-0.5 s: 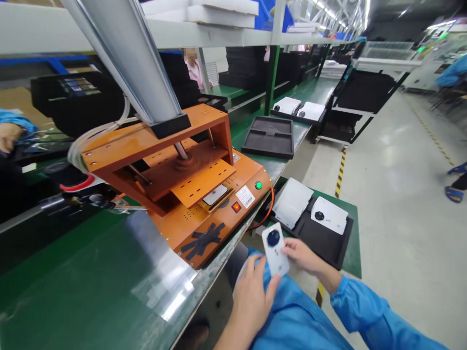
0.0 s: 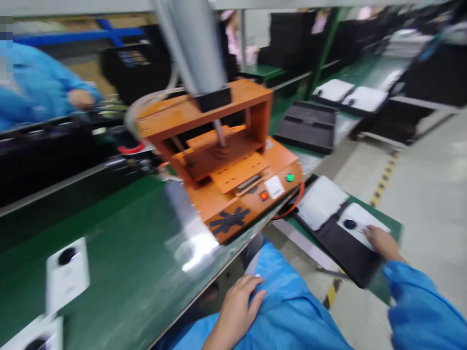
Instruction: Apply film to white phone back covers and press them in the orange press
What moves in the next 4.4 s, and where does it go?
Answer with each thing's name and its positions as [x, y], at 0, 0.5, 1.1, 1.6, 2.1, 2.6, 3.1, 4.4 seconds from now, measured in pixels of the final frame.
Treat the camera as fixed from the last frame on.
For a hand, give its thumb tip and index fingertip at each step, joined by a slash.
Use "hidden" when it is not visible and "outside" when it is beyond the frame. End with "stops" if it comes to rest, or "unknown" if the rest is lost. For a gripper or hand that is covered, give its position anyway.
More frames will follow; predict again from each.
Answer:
white phone back cover: [323, 237] [358, 226] stops
white phone back cover: [67, 274] [67, 274] [67, 274] [67, 274] [69, 265] [150, 286] [181, 282] [189, 277]
clear film piece: hidden hidden [167, 239] [163, 240] [176, 303] [167, 270] [147, 282] [154, 276]
left hand: [263, 291]/[268, 283] [179, 266]/[186, 263] [170, 235]/[168, 229] [184, 240]/[166, 221] [67, 238]/[58, 253] [122, 304]/[88, 294] [170, 333]/[149, 311] [194, 317]/[173, 301]

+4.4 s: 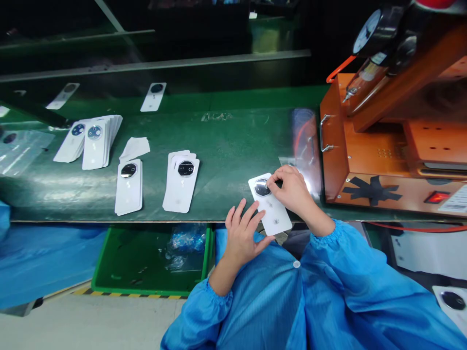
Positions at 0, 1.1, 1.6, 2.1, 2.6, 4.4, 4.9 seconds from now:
white phone back cover: [270, 204] [272, 210] outside outside outside [441, 163] [408, 149]
left hand: [274, 236]/[264, 212] [292, 245]/[288, 224] [438, 177]/[412, 183] [421, 187]/[400, 189] [420, 187]/[404, 189] outside [395, 258]/[370, 264]
right hand: [270, 181]/[270, 186] [321, 243]/[306, 228] outside outside outside outside outside/[454, 151]

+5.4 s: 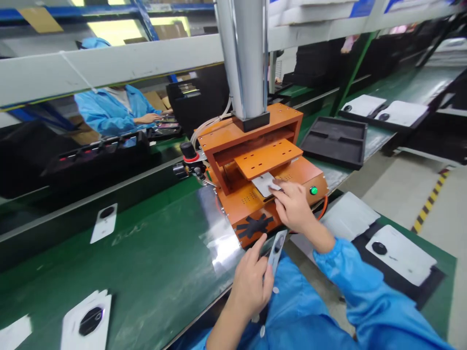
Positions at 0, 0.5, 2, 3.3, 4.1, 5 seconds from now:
clear film piece: hidden hidden [208, 241] [179, 256] [179, 265] hidden
left hand: [269, 268]/[272, 273] [264, 259]/[263, 269] [229, 301]/[226, 277] [177, 256]/[173, 248] [173, 259]/[174, 256] [180, 207]/[179, 203]
right hand: [282, 202]/[273, 194] [325, 204]/[315, 192] unknown

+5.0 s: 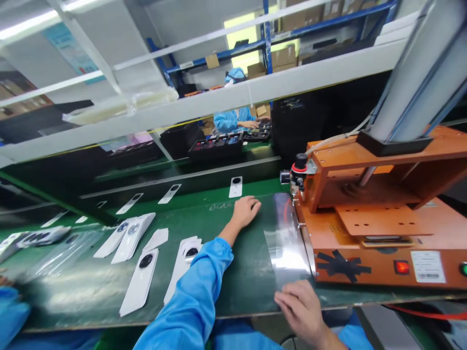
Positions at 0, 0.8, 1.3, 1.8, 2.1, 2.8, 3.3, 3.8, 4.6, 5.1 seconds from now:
white phone back cover: [236, 187] [246, 184] [244, 251] [251, 281] [251, 280] [251, 280] [252, 279] [253, 279] [375, 332] [454, 282]
clear film piece: hidden hidden [277, 264] [252, 261] [248, 261] [248, 261] [248, 260] [246, 264] hidden hidden
left hand: [258, 205]/[257, 201] [243, 184]/[238, 182] [232, 263]/[236, 254] [269, 328]/[256, 295] [274, 321]/[263, 293] [275, 319]/[263, 292] [275, 318]/[262, 292] [272, 318]/[262, 293] [306, 278]/[300, 253] [376, 210]/[368, 209]

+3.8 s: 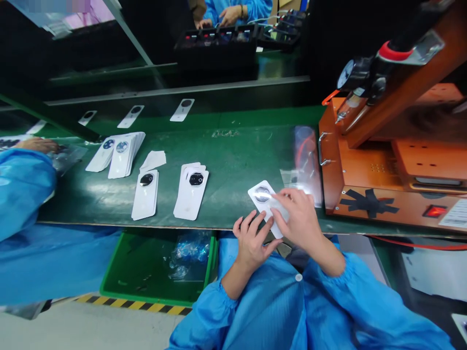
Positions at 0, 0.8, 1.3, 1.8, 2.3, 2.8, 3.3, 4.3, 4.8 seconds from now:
white phone back cover: hidden hidden outside [458, 226] [402, 278] [412, 273] [403, 247] outside outside
white phone back cover: [269, 208] [416, 266] outside [417, 167] [415, 164] [405, 169] [402, 167] [402, 167] hidden
left hand: [281, 238]/[273, 220] [355, 215]/[346, 190] outside/[463, 149] [460, 150]/[438, 156] [357, 263]/[340, 272] [365, 256]/[352, 263] [355, 244]/[344, 246] [366, 313]/[379, 312] [298, 231]/[306, 215]
right hand: [277, 209]/[273, 196] outside outside [458, 195]/[431, 184] [443, 180]/[425, 173] [430, 187]/[420, 177] outside outside unknown

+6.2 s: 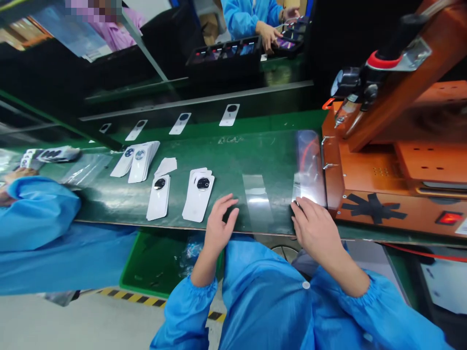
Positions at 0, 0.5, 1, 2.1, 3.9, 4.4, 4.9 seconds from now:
white phone back cover: [230, 115] [230, 115] [230, 115] [230, 115] [230, 147] [225, 157] [225, 157]
white phone back cover: [180, 122] [180, 122] [180, 122] [180, 122] [180, 122] [209, 114] [219, 110]
clear film piece: [256, 196] [256, 196] [260, 194] [278, 209] hidden hidden [278, 227]
clear film backing strip: hidden hidden [255, 212] [172, 247] hidden hidden hidden
left hand: [236, 212]/[238, 203] [247, 160]/[241, 159] [264, 188]/[265, 189] [167, 245]/[166, 245] [218, 150]/[215, 143] [212, 120]/[207, 117] [213, 116]/[210, 111]
right hand: [296, 218]/[290, 205] [277, 220]/[272, 214] [273, 190]/[265, 183] [274, 216]/[275, 217] unknown

